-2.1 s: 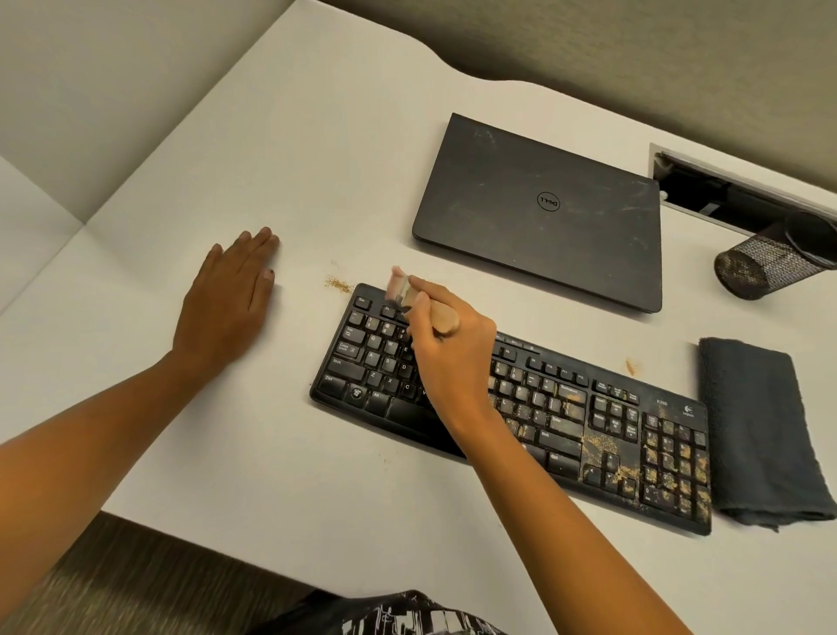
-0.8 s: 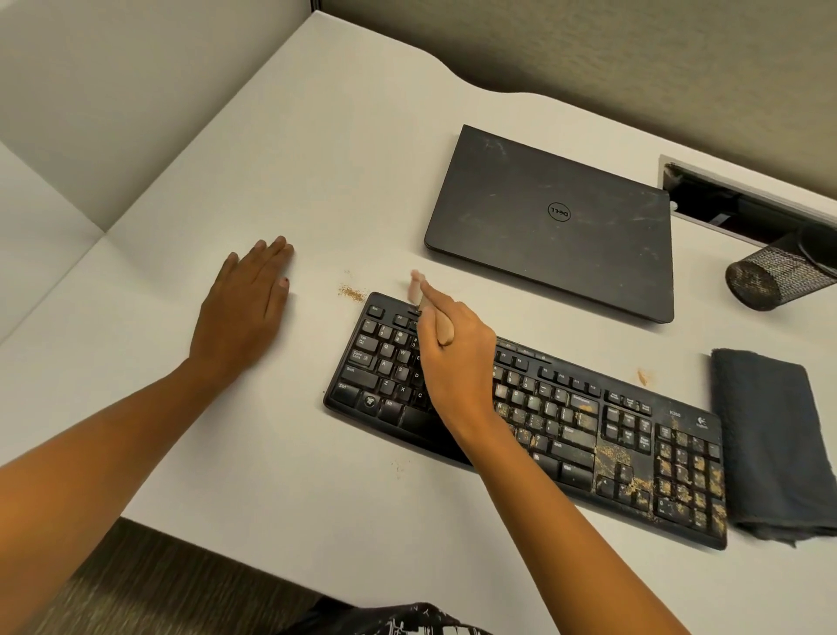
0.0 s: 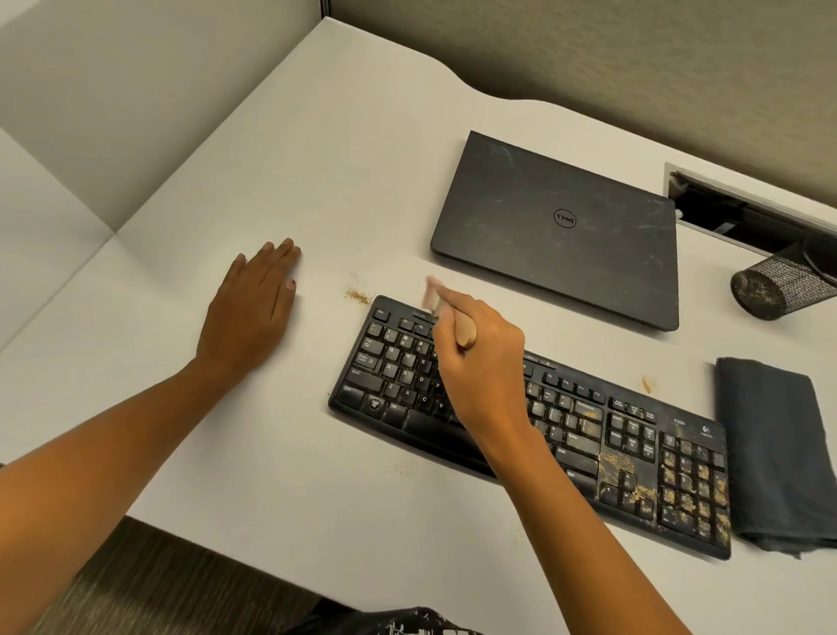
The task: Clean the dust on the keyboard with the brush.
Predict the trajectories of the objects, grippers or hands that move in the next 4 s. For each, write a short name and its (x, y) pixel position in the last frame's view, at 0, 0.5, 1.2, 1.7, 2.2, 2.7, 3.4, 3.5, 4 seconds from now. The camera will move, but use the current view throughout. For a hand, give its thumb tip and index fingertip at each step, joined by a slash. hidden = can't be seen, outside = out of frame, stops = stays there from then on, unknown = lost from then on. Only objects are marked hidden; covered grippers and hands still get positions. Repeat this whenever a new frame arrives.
wooden-handled brush with pink bristles: (449, 313) (437, 320) (460, 317) (456, 300) (433, 314) (406, 302) (389, 291) (412, 279) (407, 280)
right hand: (447, 307)/(440, 283) (436, 318)/(428, 286) (463, 286)/(452, 330) (457, 276)/(434, 315) (446, 295)/(430, 318) (412, 291)/(388, 307) (396, 271)/(390, 283) (416, 262)/(405, 273) (424, 252)/(407, 266)

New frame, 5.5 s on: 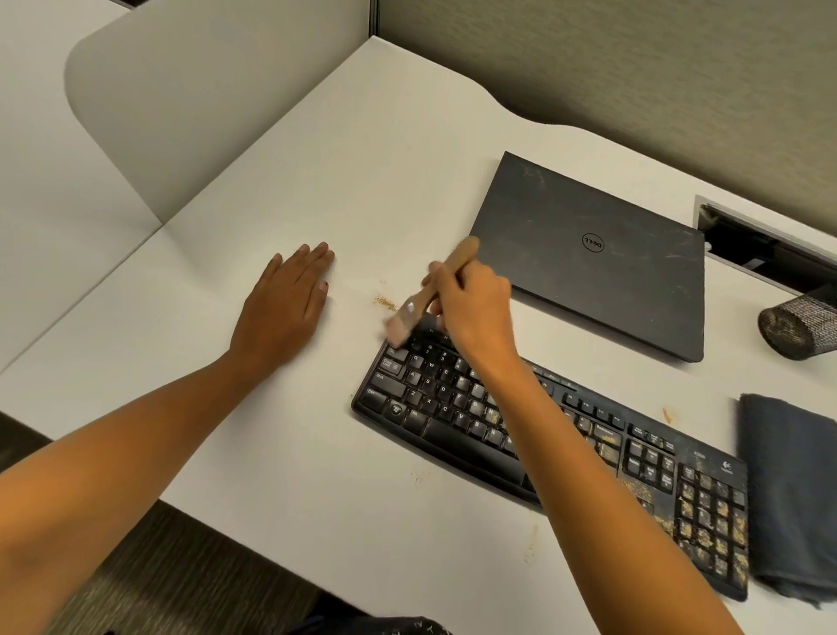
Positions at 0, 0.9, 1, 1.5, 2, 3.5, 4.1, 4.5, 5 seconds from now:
wooden-handled brush with pink bristles: (430, 291) (458, 297) (440, 313) (412, 325) (387, 337) (431, 362) (454, 382) (445, 394) (424, 331)
right hand: (437, 262)/(427, 286) (467, 276)/(450, 304) (457, 284)/(442, 311) (429, 285)/(416, 317) (380, 314)/(392, 346) (432, 349)/(418, 382) (454, 367)/(437, 404) (449, 372)/(438, 409) (410, 318)/(424, 335)

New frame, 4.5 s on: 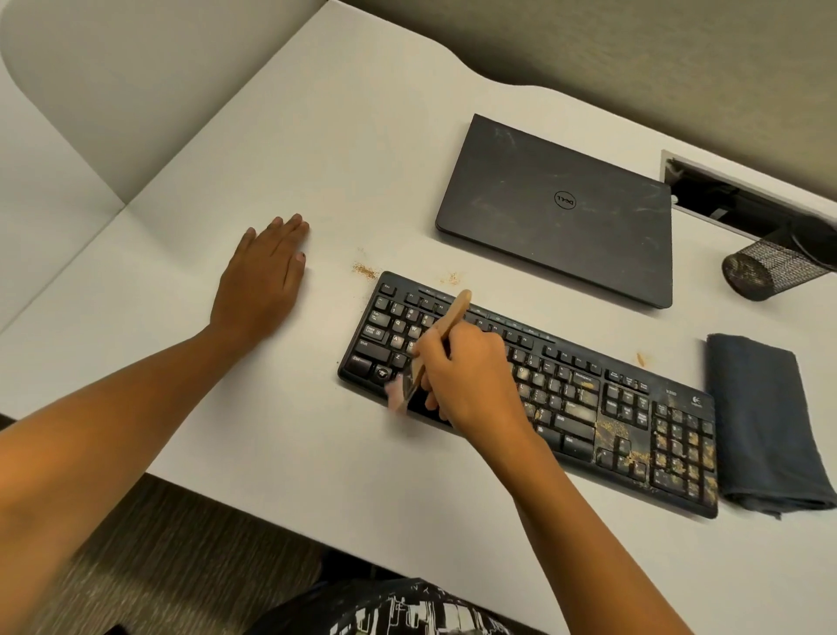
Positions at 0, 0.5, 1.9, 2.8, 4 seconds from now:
wooden-handled brush with pink bristles: (429, 348) (404, 288) (530, 365) (447, 353) (435, 378)
right hand: (431, 327)/(423, 363) (389, 277)/(404, 292) (525, 332)/(536, 358) (446, 330)/(453, 367) (441, 344)/(437, 384)

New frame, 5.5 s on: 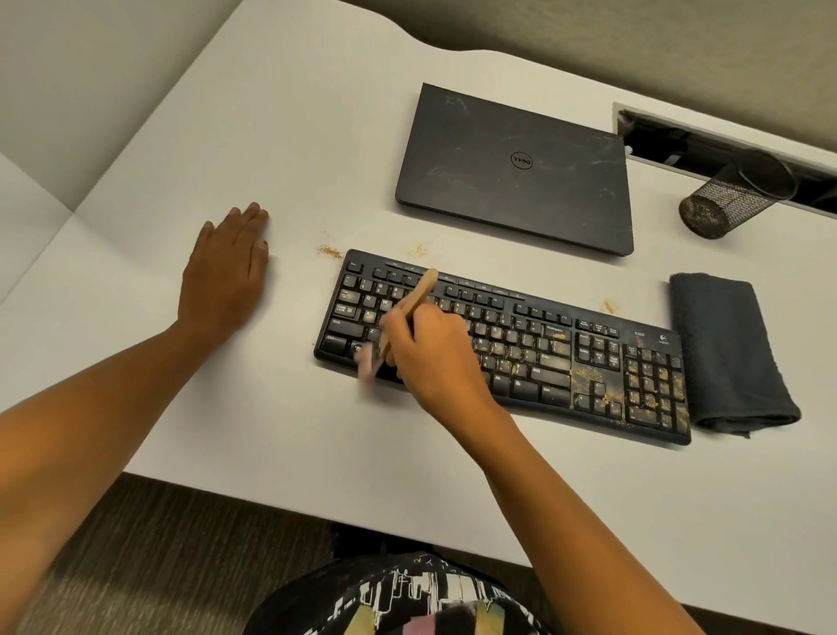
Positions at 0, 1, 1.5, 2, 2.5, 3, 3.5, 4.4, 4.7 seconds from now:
wooden-handled brush with pink bristles: (395, 323) (567, 377) (550, 377) (539, 358) (528, 329) (552, 328) (464, 282) (460, 287) (431, 273)
left hand: (254, 244)/(256, 213) (253, 244)/(258, 213) (253, 244)/(259, 214) (253, 244)/(257, 214) (254, 243)/(257, 213) (252, 244)/(257, 214) (254, 244)/(258, 214) (301, 294)/(304, 256) (315, 305)/(310, 262)
right hand: (396, 305)/(390, 344) (561, 356)/(548, 392) (551, 347)/(535, 378) (537, 332)/(522, 367) (537, 312)/(520, 333) (549, 314)/(537, 332) (474, 255)/(460, 285) (462, 251)/(445, 287) (428, 248)/(418, 281)

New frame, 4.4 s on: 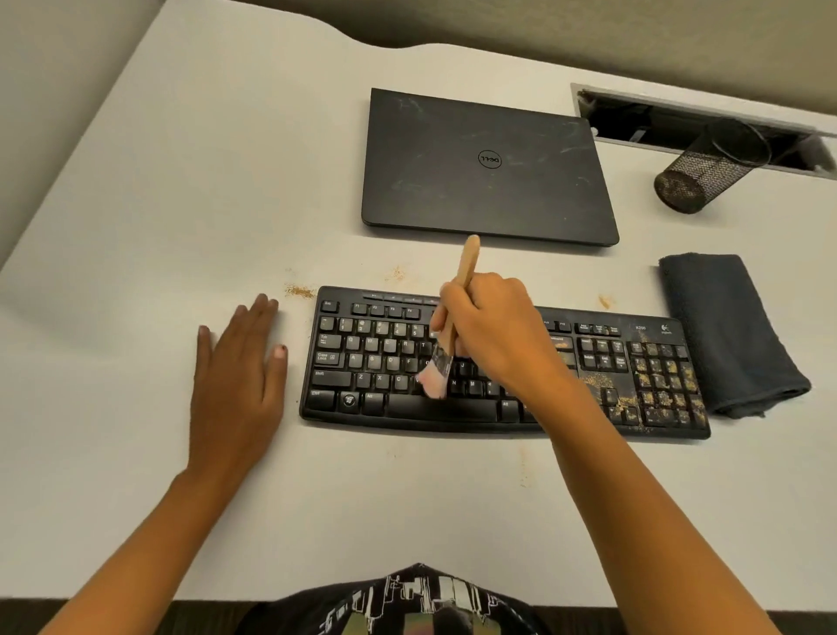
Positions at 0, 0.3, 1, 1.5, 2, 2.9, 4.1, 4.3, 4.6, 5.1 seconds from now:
wooden-handled brush with pink bristles: (451, 317) (418, 306) (620, 304) (592, 340) (567, 370) (659, 394) (628, 400) (621, 392) (655, 413) (663, 411)
left hand: (274, 349)/(270, 303) (292, 357)/(278, 307) stops
right hand: (448, 276)/(435, 319) (410, 281)/(404, 316) (615, 292)/(592, 308) (587, 338)/(569, 341) (566, 359)/(551, 359) (655, 366)/(640, 402) (630, 391)/(612, 400) (616, 392)/(597, 396) (649, 400)/(637, 429) (668, 411)/(645, 423)

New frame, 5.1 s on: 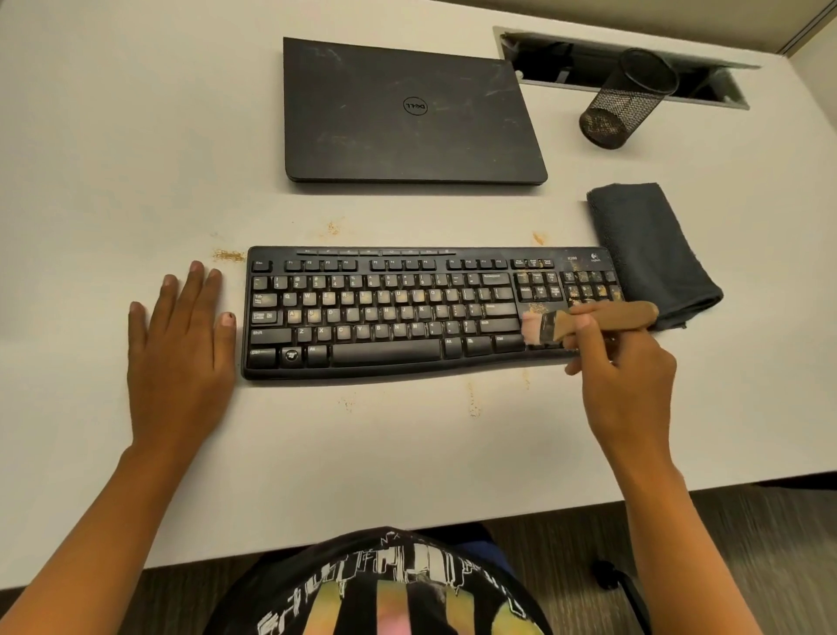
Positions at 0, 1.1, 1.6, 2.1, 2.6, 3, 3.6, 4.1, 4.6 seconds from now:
wooden-handled brush with pink bristles: (587, 322) (619, 343) (551, 263) (547, 268) (526, 264) (494, 236) (505, 260) (489, 245) (479, 218)
left hand: (221, 316)/(207, 270) (218, 309)/(209, 267) (384, 310)/(355, 256) (384, 308)/(358, 262) (384, 307)/(359, 258) (231, 271)/(203, 237) (210, 281)/(189, 244) stops
right hand: (591, 321)/(573, 336) (621, 331)/(600, 330) (554, 249)/(536, 262) (555, 241)/(537, 278) (523, 241)/(510, 276) (495, 215)/(478, 233) (501, 240)/(484, 265) (492, 235)/(475, 241) (485, 213)/(463, 209)

